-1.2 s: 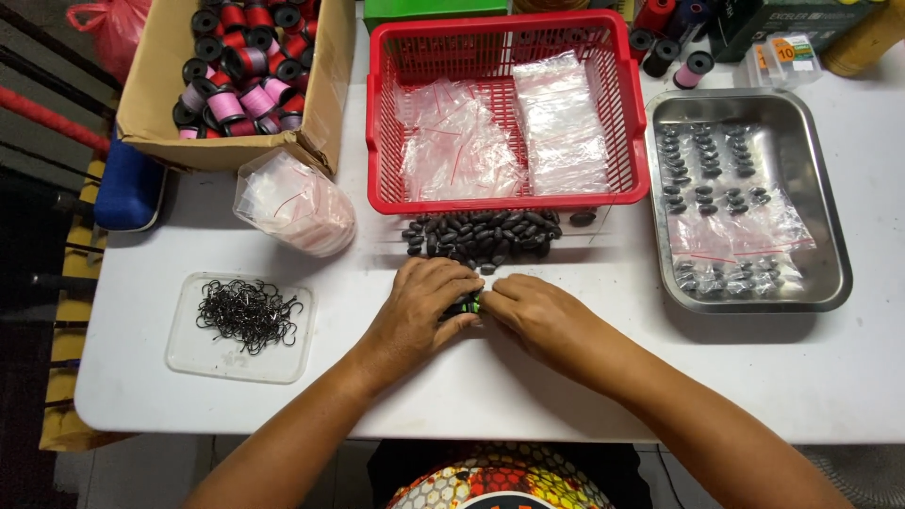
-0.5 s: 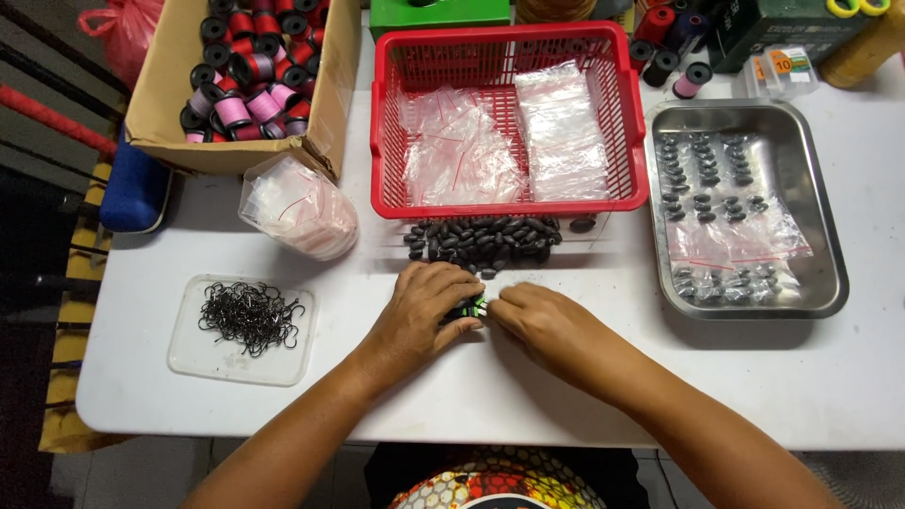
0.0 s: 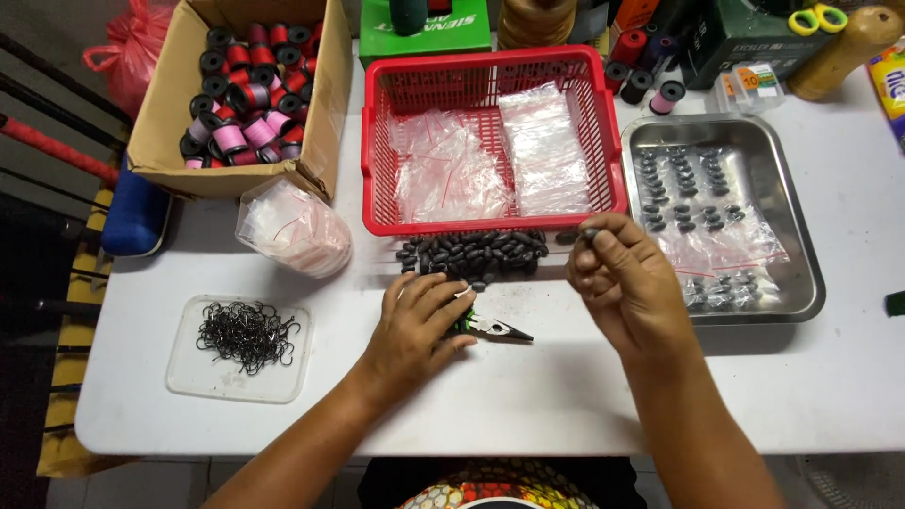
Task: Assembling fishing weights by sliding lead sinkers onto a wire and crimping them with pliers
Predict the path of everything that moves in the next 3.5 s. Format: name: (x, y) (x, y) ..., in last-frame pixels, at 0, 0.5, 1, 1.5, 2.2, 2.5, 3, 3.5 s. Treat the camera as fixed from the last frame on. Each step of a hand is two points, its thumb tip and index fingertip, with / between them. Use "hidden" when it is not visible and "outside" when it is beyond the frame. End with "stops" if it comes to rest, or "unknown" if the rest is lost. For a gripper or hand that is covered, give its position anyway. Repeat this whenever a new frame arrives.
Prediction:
green and black needle-nose pliers: (468, 322) (437, 310) (437, 310) (464, 318) (463, 316) (463, 317) (461, 315) (487, 335)
dark oval lead sinker: (590, 236) (580, 250) (541, 283) hidden hidden hidden hidden (562, 256)
left hand: (477, 341)/(474, 295) (598, 327)/(584, 235) (487, 292)/(487, 269) (461, 317)/(462, 300) (460, 316)/(462, 301) (460, 317)/(461, 300) (461, 317)/(462, 301) (534, 288)/(531, 229)
right hand: (599, 236)/(587, 225) (588, 245)/(573, 241) (544, 290)/(538, 273) (491, 323)/(483, 326) (494, 333)/(493, 337) (498, 333)/(493, 339) (480, 323)/(483, 329) (571, 249)/(553, 242)

